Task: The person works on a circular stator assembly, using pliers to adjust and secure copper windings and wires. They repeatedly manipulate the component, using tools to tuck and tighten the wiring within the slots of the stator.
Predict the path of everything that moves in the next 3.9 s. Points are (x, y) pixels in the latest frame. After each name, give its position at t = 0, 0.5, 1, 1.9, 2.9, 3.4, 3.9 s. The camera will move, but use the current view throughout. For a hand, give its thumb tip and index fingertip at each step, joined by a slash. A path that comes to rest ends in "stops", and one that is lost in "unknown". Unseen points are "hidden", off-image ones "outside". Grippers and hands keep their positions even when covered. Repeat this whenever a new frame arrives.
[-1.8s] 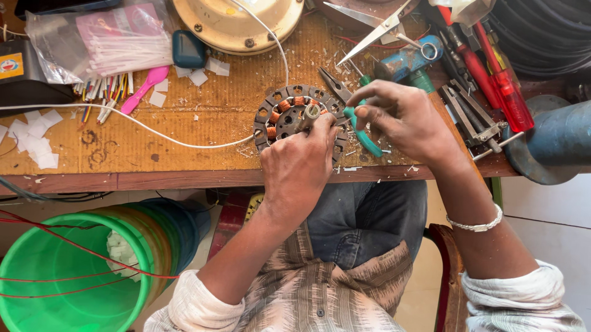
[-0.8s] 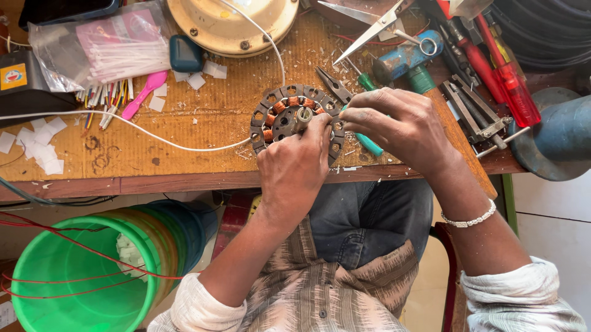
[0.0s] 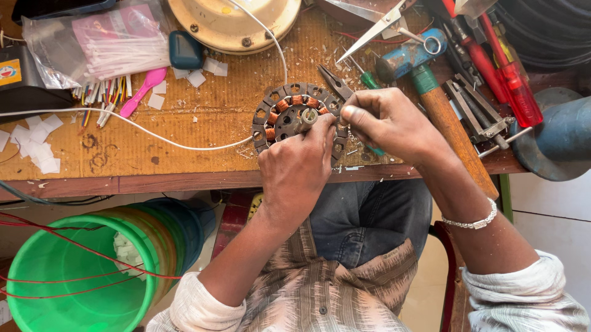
left hand: (334, 130)/(330, 118) (333, 131)/(329, 119) (334, 132)/(328, 118) (330, 133)/(331, 116) (338, 135)/(329, 105) (338, 130)/(331, 119) (334, 134)/(326, 92)
right hand: (344, 112)/(344, 125) (353, 128)/(338, 120) (340, 123)/(343, 114) (346, 112)/(341, 122) (347, 133)/(345, 125) (347, 119)/(344, 123) (364, 108)/(360, 95)

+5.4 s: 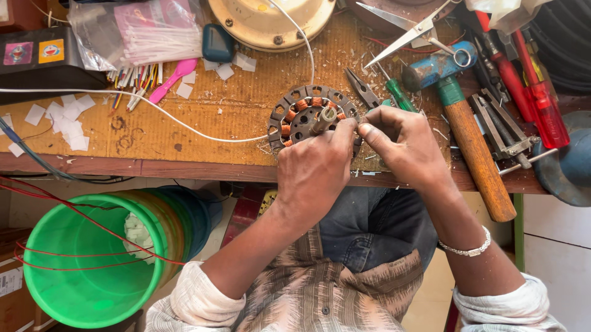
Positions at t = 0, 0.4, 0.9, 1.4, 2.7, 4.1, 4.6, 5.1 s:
right hand: (363, 130)/(362, 128) (367, 135)/(367, 135) (364, 126)/(360, 117) (358, 137)/(362, 121) (359, 122)/(357, 124) (381, 121)/(382, 86) (358, 133)/(356, 124) (361, 124)/(360, 129)

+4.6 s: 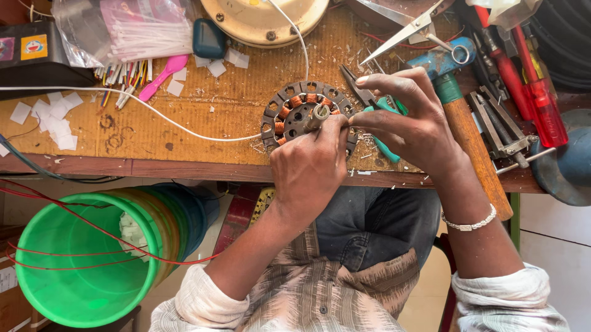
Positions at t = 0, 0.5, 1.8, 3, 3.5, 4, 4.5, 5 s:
left hand: (347, 130)/(341, 121) (348, 130)/(342, 120) (350, 136)/(346, 126) (352, 138)/(349, 128) (351, 138)/(350, 128) (351, 138)/(348, 130) (350, 138)/(347, 130) (354, 141)/(351, 132)
right hand: (355, 130)/(354, 121) (359, 121)/(358, 125) (372, 109)/(374, 93) (368, 140)/(361, 131) (371, 119)/(375, 100) (361, 130)/(368, 122) (366, 134)/(359, 126) (365, 143)/(365, 143)

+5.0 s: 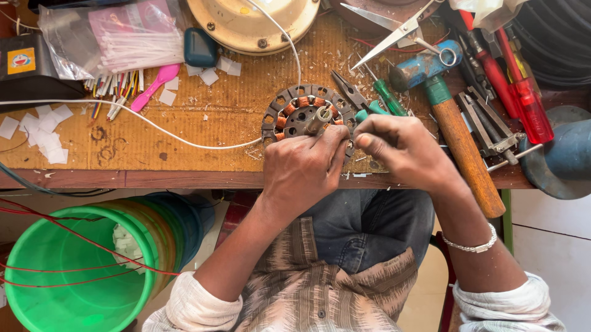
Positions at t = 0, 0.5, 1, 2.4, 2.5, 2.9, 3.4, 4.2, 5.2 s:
right hand: (356, 144)/(356, 144) (369, 145)/(356, 135) (361, 134)/(358, 137) (363, 131)/(370, 107) (361, 140)/(360, 122) (358, 141)/(362, 136) (371, 147)/(360, 138) (362, 143)/(361, 136) (364, 144)/(370, 124)

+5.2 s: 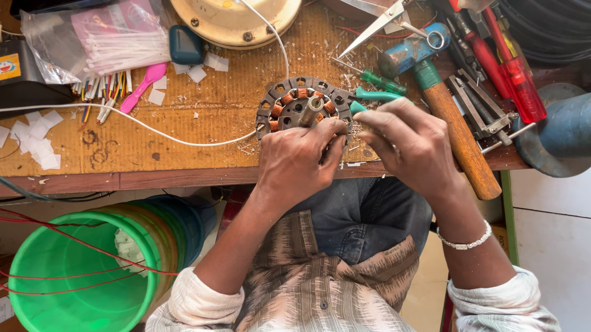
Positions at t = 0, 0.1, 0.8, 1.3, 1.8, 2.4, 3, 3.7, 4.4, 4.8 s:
right hand: (357, 134)/(361, 113) (359, 148)/(363, 130) (362, 138)/(351, 130) (377, 117)/(364, 113) (352, 132)/(361, 126) (360, 141)/(358, 132) (363, 137)/(359, 129) (356, 129)/(359, 119) (372, 117)/(359, 132) (353, 148)/(358, 136)

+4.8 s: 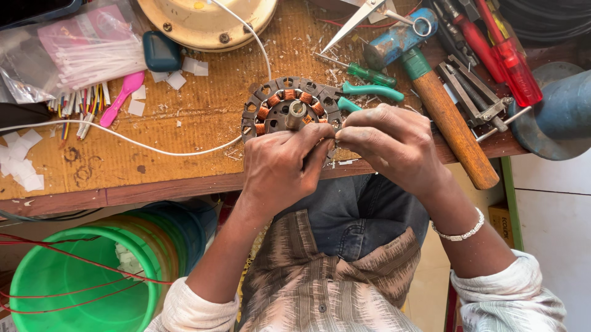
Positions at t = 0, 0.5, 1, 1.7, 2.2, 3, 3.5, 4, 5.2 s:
right hand: (340, 145)/(343, 132) (359, 108)/(349, 120) (340, 137)/(349, 130) (351, 141)/(342, 135) (359, 121)/(354, 110) (354, 122)/(347, 138) (347, 142)/(353, 131) (352, 133)/(351, 118) (357, 148)/(343, 136)

